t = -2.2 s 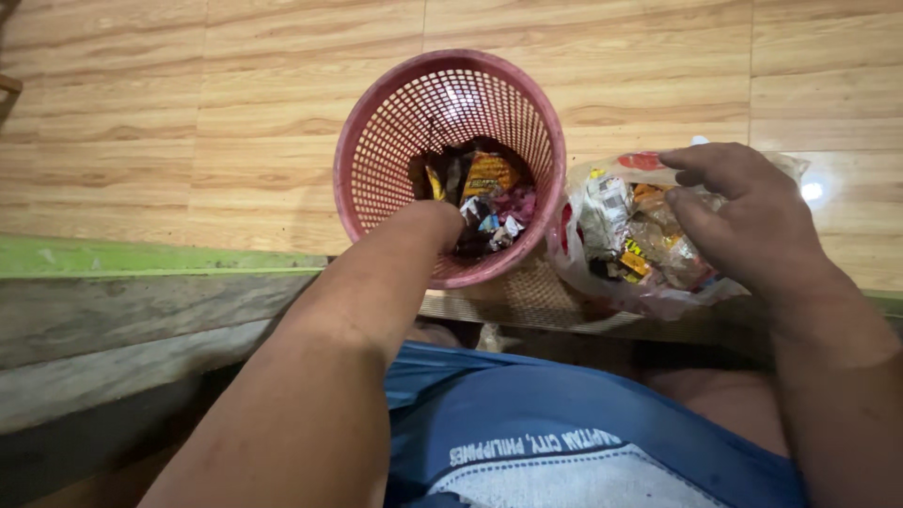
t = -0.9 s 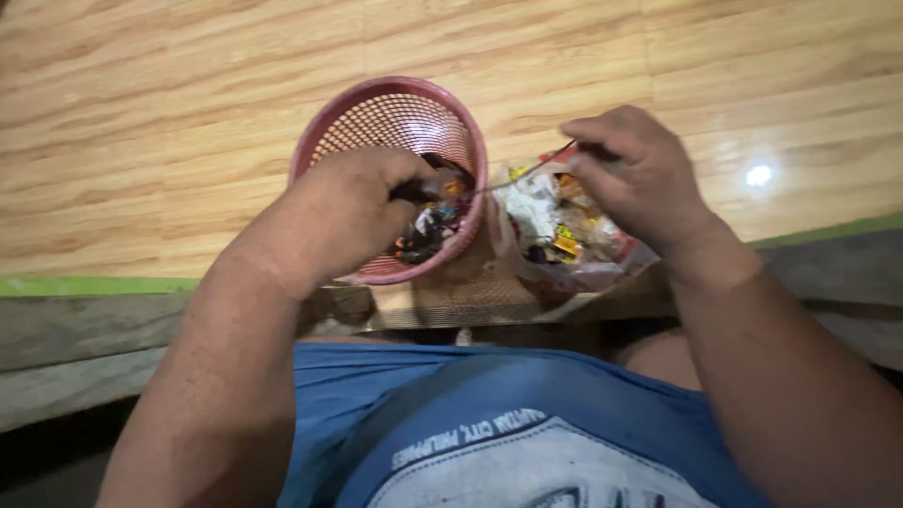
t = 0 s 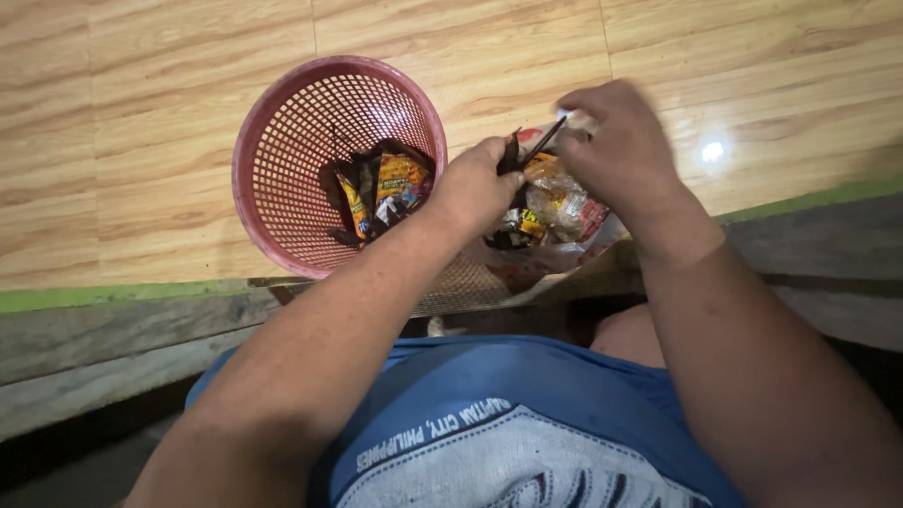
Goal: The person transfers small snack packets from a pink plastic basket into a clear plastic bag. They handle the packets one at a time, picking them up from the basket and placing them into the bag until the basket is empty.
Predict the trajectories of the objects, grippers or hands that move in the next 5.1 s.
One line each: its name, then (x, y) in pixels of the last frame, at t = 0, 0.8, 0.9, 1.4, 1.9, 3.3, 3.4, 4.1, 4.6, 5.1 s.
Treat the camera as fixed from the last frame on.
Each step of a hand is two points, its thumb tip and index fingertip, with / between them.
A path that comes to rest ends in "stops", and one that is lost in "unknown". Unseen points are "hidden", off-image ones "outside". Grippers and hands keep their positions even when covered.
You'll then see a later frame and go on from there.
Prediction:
clear plastic bag: (553, 206) (544, 202) (545, 201) (542, 203) (540, 194) (534, 196) (533, 195) (521, 200) stops
dark brown wrapper: (509, 158) (550, 168) (550, 172) (550, 185) (528, 191) stops
left hand: (520, 179)/(512, 153) (553, 183)/(550, 166) (547, 182)/(549, 167) (535, 213)/(551, 151) (572, 248)/(579, 219) (529, 235)/(536, 216) (530, 245)/(545, 220) (348, 217)/(346, 209) (362, 177)/(366, 172) (509, 193)/(507, 179)
right hand: (564, 140)/(565, 108) (593, 127)/(596, 88) (592, 128)/(596, 88) (588, 126)/(591, 91) (592, 145)/(588, 107) (586, 144)/(580, 106) (581, 142)/(582, 105) (585, 125)/(581, 93) (577, 110)/(585, 78) (560, 123)/(565, 90)

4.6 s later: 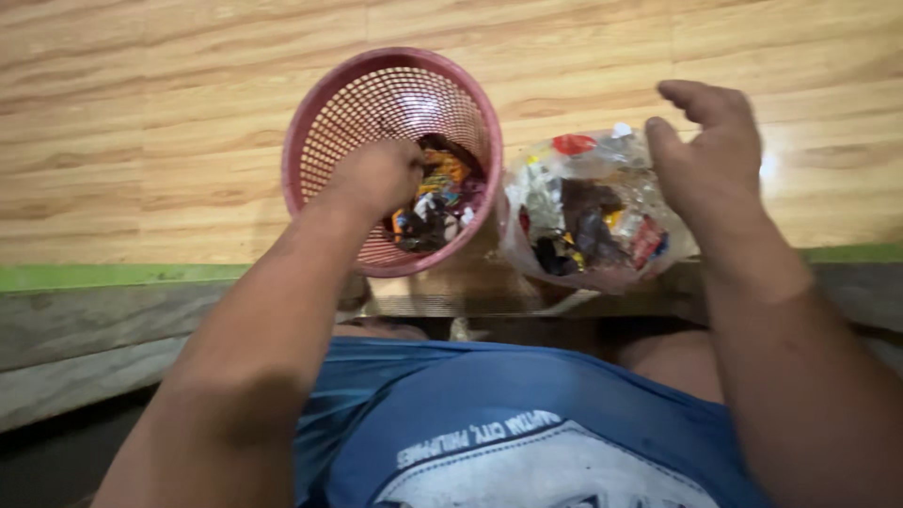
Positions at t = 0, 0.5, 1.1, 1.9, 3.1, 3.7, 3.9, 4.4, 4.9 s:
pink plastic basket: (392, 161) (392, 161) (392, 161) (392, 161) (436, 155) (442, 171) (445, 172) stops
left hand: (414, 171)/(417, 166) (573, 206)/(569, 190) (531, 243)/(530, 230) (430, 219)/(438, 189) (361, 193)/(368, 181) (370, 190)/(340, 114) (372, 196)/(349, 120) (370, 188)/(350, 121) (379, 189)/(357, 115)
right hand: (654, 125)/(667, 92) (635, 137)/(645, 103) (599, 201)/(593, 174) (589, 279)/(578, 256) (537, 232)/(527, 203) (481, 230)/(484, 212) (487, 235)/(482, 215) (485, 220)/(479, 211) (505, 188)/(492, 179)

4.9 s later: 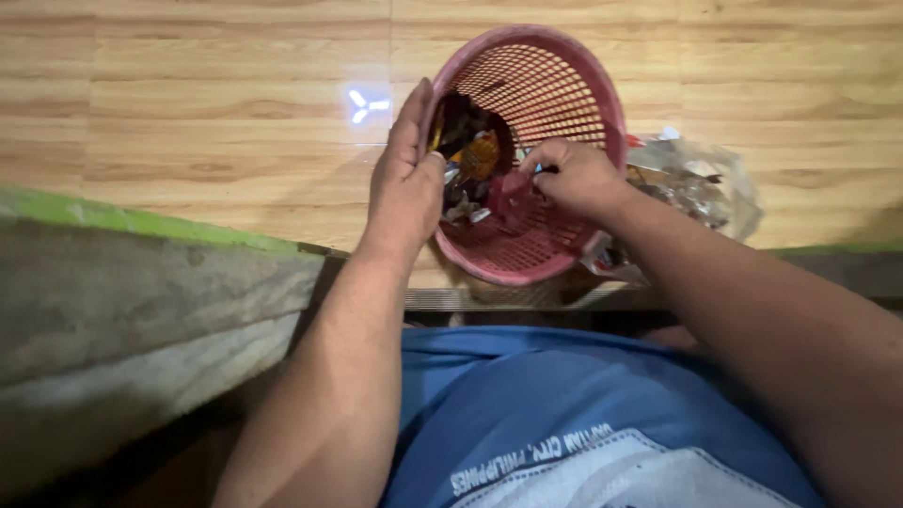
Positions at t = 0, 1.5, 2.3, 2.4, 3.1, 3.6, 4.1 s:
pink plastic basket: (522, 155) (515, 154) (517, 154) (515, 154) (514, 159) (477, 149) (468, 147)
crumpled magenta and blue wrapper: (514, 195) (638, 212) (617, 230) (617, 233) (656, 202) stops
left hand: (434, 163)/(424, 80) (421, 157)/(402, 82) (422, 161)/(409, 81) (421, 158)/(405, 76) (406, 159)/(396, 78) (387, 154)/(350, 97) (447, 206)/(454, 189)
right hand: (538, 180)/(523, 170) (658, 208)/(655, 190) (609, 238)/(612, 198) (618, 236)/(618, 197) (517, 217)/(507, 189) (576, 278)/(557, 238) (587, 207)/(579, 168)

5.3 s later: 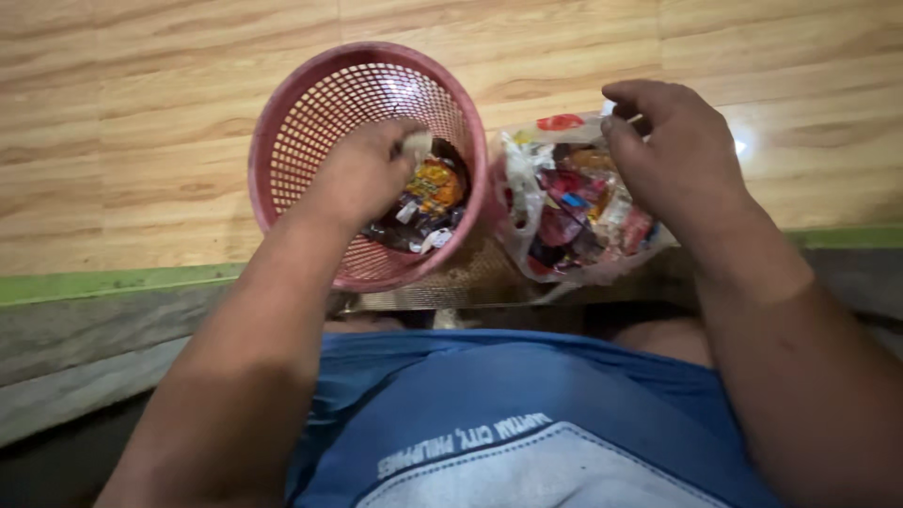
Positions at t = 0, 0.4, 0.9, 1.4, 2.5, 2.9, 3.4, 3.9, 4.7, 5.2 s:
clear plastic bag: (578, 200) (578, 200) (568, 197) (579, 190) (589, 199) (585, 180) (585, 180) (585, 180) (585, 180) (582, 201)
orange snack packet: (433, 186) (433, 186) (433, 186) (433, 186) (433, 186) (433, 186) (433, 186) (433, 186) (390, 154) (343, 81)
small pale crumpled wrapper: (416, 145) (582, 152) hidden hidden hidden hidden hidden hidden hidden hidden
left hand: (423, 150)/(425, 121) (577, 170)/(572, 133) (602, 225)/(611, 192) (611, 238)/(619, 196) (541, 217)/(540, 214) (473, 174)/(472, 170) (420, 189)/(427, 159) (416, 185)/(420, 175) (367, 160)/(357, 150) (308, 98)/(313, 94)
right hand: (610, 125)/(615, 91) (615, 123)/(614, 92) (597, 147)/(600, 118) (655, 143)/(644, 103) (657, 116)/(652, 72) (649, 126)/(662, 71) (487, 244)/(456, 196) (497, 251)/(454, 203) (549, 193)/(530, 142) (656, 146)/(658, 86)

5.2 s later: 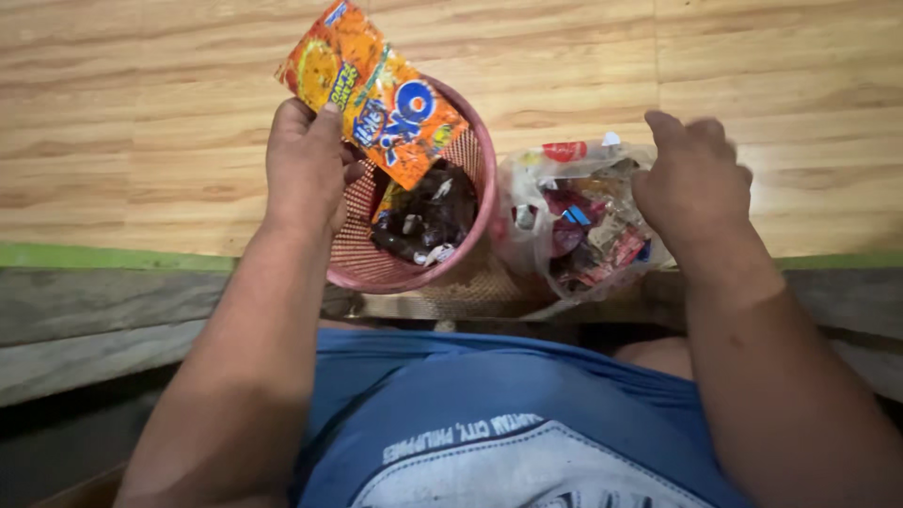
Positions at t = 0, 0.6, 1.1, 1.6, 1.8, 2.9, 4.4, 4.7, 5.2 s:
clear plastic bag: (581, 223) (605, 232) (590, 216) (597, 216) (596, 216) (588, 210) (594, 217) (589, 233) (589, 233)
orange snack packet: (372, 93) (606, 176) (622, 211) (630, 235) (629, 220) (625, 228) (631, 220) stops
left hand: (336, 105)/(340, 102) (587, 166)/(571, 150) (598, 203)/(604, 185) (604, 212)/(604, 197) (612, 215)/(596, 183) (605, 257)/(637, 215) (511, 246)/(512, 205) (464, 262)/(473, 214) (456, 282)/(471, 231)
right hand: (653, 177)/(658, 123) (669, 151)/(670, 106) (661, 150)/(662, 101) (660, 154)/(656, 110) (674, 150)/(665, 104) (658, 159)/(644, 116) (675, 161)/(684, 112) (604, 203)/(603, 159) (575, 267)/(557, 236)

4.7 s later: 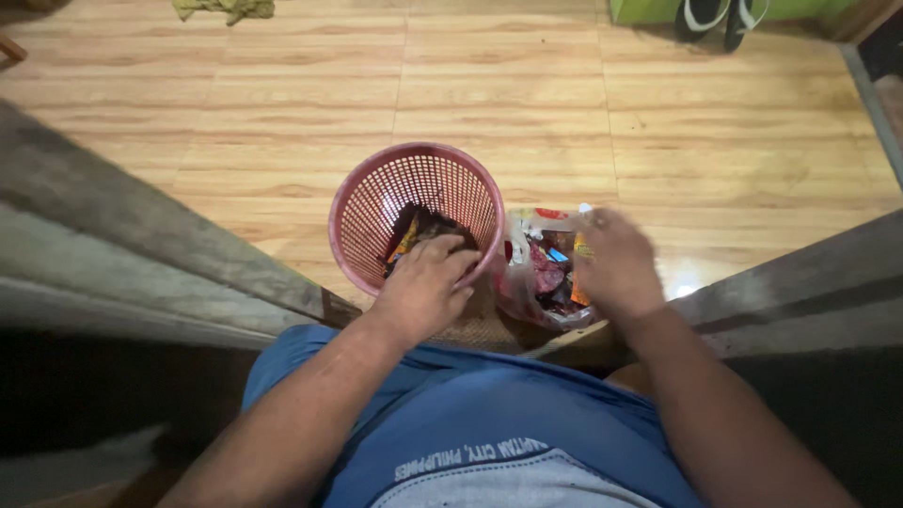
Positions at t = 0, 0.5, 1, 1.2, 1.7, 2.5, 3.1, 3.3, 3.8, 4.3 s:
left hand: (467, 291)/(476, 253) (457, 313)/(472, 269) (466, 302)/(470, 260) (468, 305)/(477, 253) (480, 287)/(484, 236) (464, 303)/(460, 243) (443, 284)/(437, 238) (416, 263)/(415, 232) (421, 272)/(426, 252) (455, 282)/(455, 271)
right hand: (575, 251)/(572, 219) (554, 309)/(538, 283) (573, 314)/(560, 280) (561, 318)/(546, 281) (563, 339)/(550, 305) (533, 290)/(539, 250) (537, 277)/(535, 254) (533, 286)/(530, 259) (542, 286)/(538, 258) (542, 283)/(541, 252)

